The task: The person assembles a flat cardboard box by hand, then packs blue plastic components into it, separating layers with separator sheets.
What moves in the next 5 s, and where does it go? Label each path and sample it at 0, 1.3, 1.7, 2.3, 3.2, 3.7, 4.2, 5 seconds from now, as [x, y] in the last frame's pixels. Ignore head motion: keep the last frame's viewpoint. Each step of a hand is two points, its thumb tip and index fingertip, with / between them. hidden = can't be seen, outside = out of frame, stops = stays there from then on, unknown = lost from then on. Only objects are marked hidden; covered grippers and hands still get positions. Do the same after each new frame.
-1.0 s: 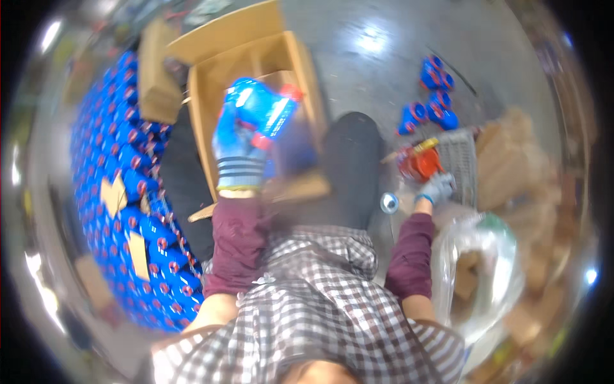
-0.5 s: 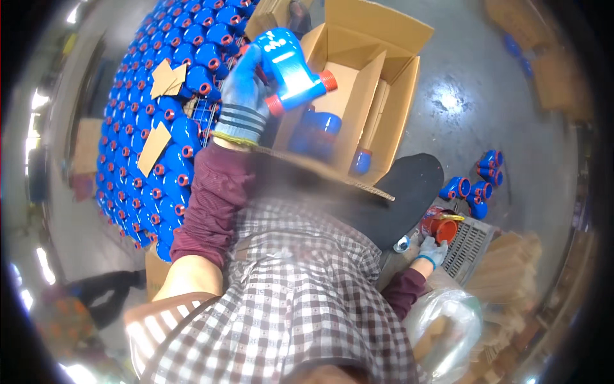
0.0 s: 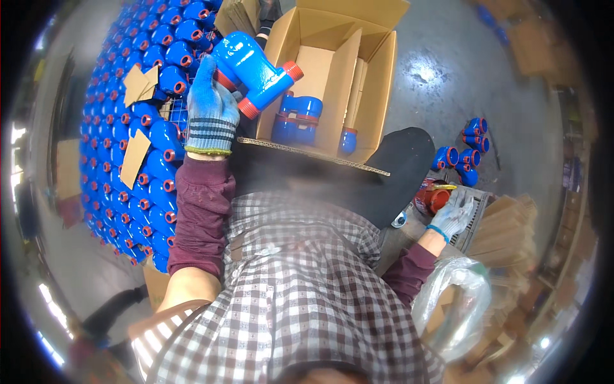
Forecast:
blue pipe fitting with red ends: [254, 73] [313, 71] [298, 47] [468, 288] hidden hidden hidden [439, 205]
open cardboard box with dividers: [324, 88] [324, 88] [324, 88] [324, 88] [324, 88] [324, 88] [323, 62] [338, 32]
left hand: [211, 57]/[223, 52] [287, 39]/[294, 39] [272, 51]/[276, 33] [450, 204]/[451, 202] [304, 167]/[305, 161] [309, 142]/[309, 133] [302, 121]/[306, 113] [262, 66]/[272, 77]
right hand: [469, 202]/[469, 194] [462, 196]/[463, 185] [451, 179]/[458, 174] [432, 253]/[478, 266] [356, 220]/[367, 220] [439, 179]/[439, 169] [359, 106]/[363, 102] [386, 65]/[387, 72]

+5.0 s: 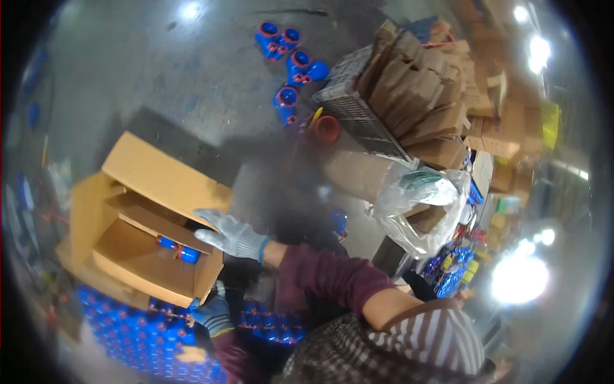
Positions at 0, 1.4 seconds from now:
open cardboard box with dividers: [153, 230] [94, 226]
left hand: [194, 298]/[196, 282] [91, 180]/[95, 185]
right hand: [204, 238]/[203, 216] [361, 65]/[354, 72]

